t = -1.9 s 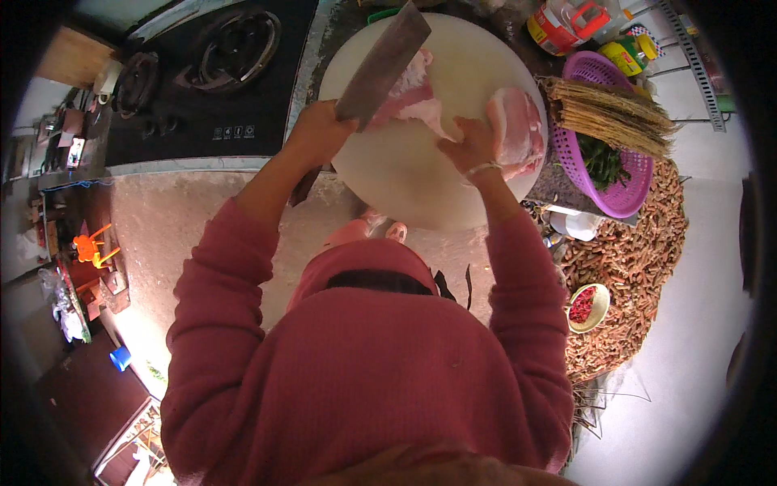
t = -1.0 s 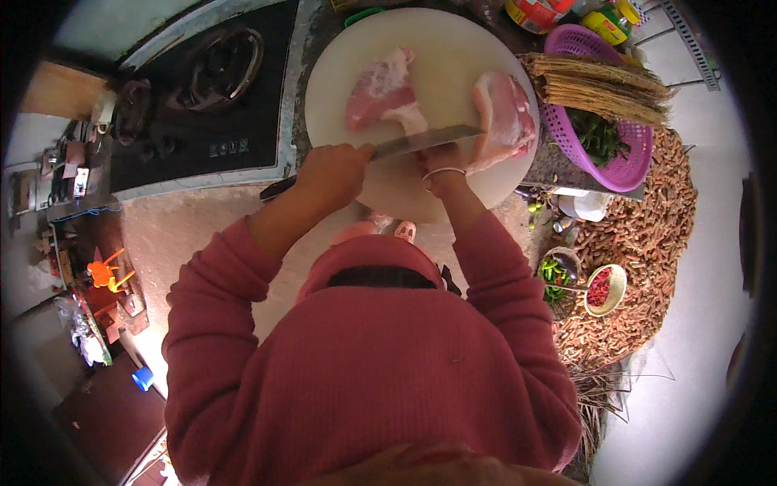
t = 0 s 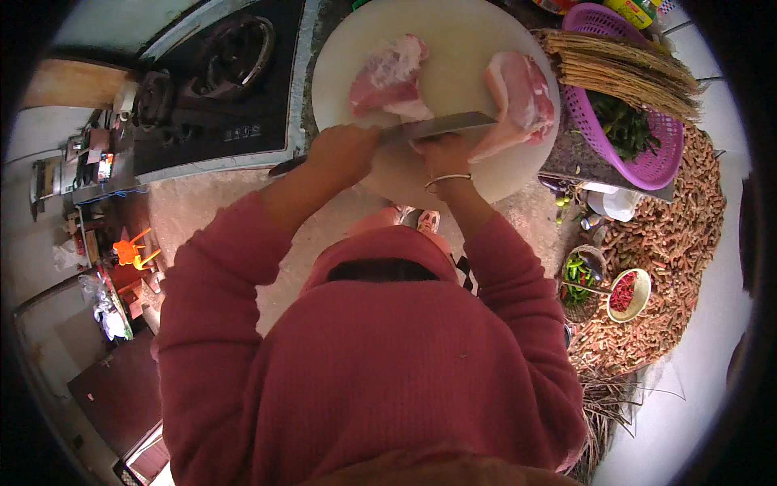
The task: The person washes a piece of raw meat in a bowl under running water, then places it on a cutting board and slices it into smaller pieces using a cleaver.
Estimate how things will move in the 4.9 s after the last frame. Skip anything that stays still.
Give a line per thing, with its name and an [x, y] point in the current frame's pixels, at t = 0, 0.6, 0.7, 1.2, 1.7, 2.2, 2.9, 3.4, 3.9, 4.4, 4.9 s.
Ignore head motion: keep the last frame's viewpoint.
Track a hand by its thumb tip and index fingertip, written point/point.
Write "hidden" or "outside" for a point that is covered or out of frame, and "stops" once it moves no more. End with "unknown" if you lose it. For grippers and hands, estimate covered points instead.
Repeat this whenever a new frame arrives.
metal cleaver with dark handle: [410, 130] [408, 129] [433, 126] [386, 88] [361, 98] [403, 131] [331, 120] [390, 133] [406, 157] [406, 152] [410, 151]
lean raw pork piece with fatty flap: [391, 80] [391, 80] [393, 81] [411, 100] [421, 98] [401, 85] [383, 76] [379, 85] [372, 90] [374, 94] [382, 95]
left hand: [364, 150]/[375, 137] [366, 147]/[376, 133] [386, 138]/[398, 123] [365, 126]/[361, 130] [338, 141]/[337, 140] [364, 157]/[365, 143] [331, 161]/[326, 169] [358, 174]/[354, 165] [373, 195]/[375, 167] [361, 191]/[372, 168] [363, 188]/[373, 165]
right hand: [416, 149]/[412, 138] [408, 154]/[411, 145] [415, 154]/[420, 148] [457, 152]/[459, 144] [444, 119]/[445, 120] [440, 144]/[446, 145] [368, 145]/[364, 136] [405, 145]/[404, 157] [410, 150]/[405, 151] [405, 158]/[404, 159] [424, 168]/[424, 162]

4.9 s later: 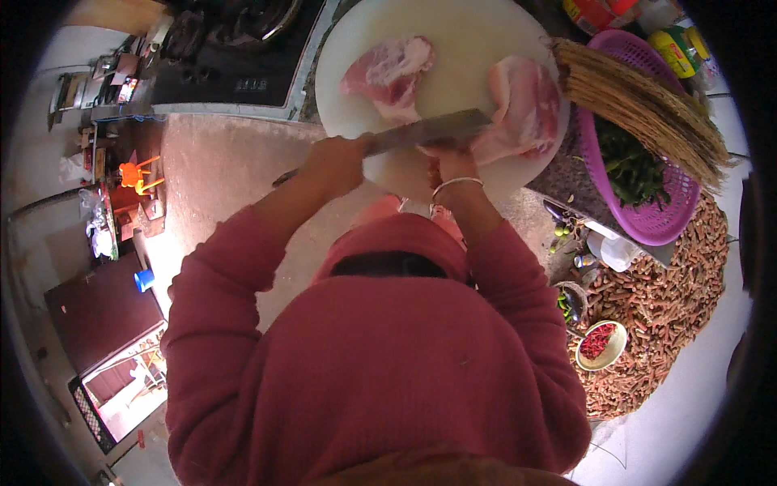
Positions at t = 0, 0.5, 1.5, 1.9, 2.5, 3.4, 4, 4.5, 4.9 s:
metal cleaver with dark handle: [404, 136] [430, 129] [406, 95] [406, 99] [395, 115] [383, 153] [319, 140] [381, 137] [359, 95]
lean raw pork piece with fatty flap: [388, 75] [391, 75] [394, 69] [406, 72] [403, 73] [399, 76] [408, 78] [402, 75] [410, 60]
left hand: [348, 160]/[365, 142] [371, 149]/[388, 130] [381, 128]/[376, 125] [376, 130]/[369, 128] [364, 153]/[357, 150] [341, 183]/[345, 172] [291, 180]/[289, 177] [345, 181]/[343, 178] [322, 126]/[323, 122]
right hand: [413, 156]/[414, 149] [412, 165]/[414, 153] [479, 151]/[480, 138] [444, 117]/[451, 108] [443, 129]/[443, 125] [457, 123]/[453, 123] [472, 125]/[474, 129] [474, 130]/[473, 132] [465, 76]/[466, 73]

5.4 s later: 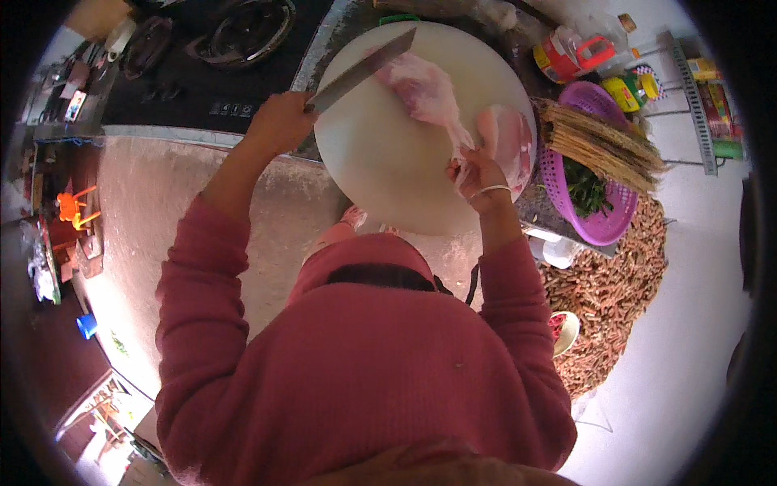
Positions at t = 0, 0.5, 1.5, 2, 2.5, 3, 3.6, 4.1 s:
metal cleaver with dark handle: [350, 79] [390, 130] [370, 132] [364, 132] [365, 130] [395, 160] [383, 174] [395, 118]
lean raw pork piece with fatty flap: [422, 92] [413, 91] [406, 103] [403, 98] [407, 101] [400, 102] [399, 110] [418, 127]
left hand: [312, 112]/[309, 106] [345, 156]/[343, 150] [332, 159]/[331, 146] [328, 161]/[326, 149] [326, 161]/[325, 151] [354, 168]/[357, 159] [335, 188]/[343, 178] [351, 160]/[347, 156]
right hand: [463, 145]/[461, 142] [439, 161]/[442, 158] [427, 170]/[427, 174] [430, 157]/[434, 143] [433, 147]/[434, 151] [405, 179]/[405, 175] [394, 185]/[392, 187] [438, 174]/[430, 169]

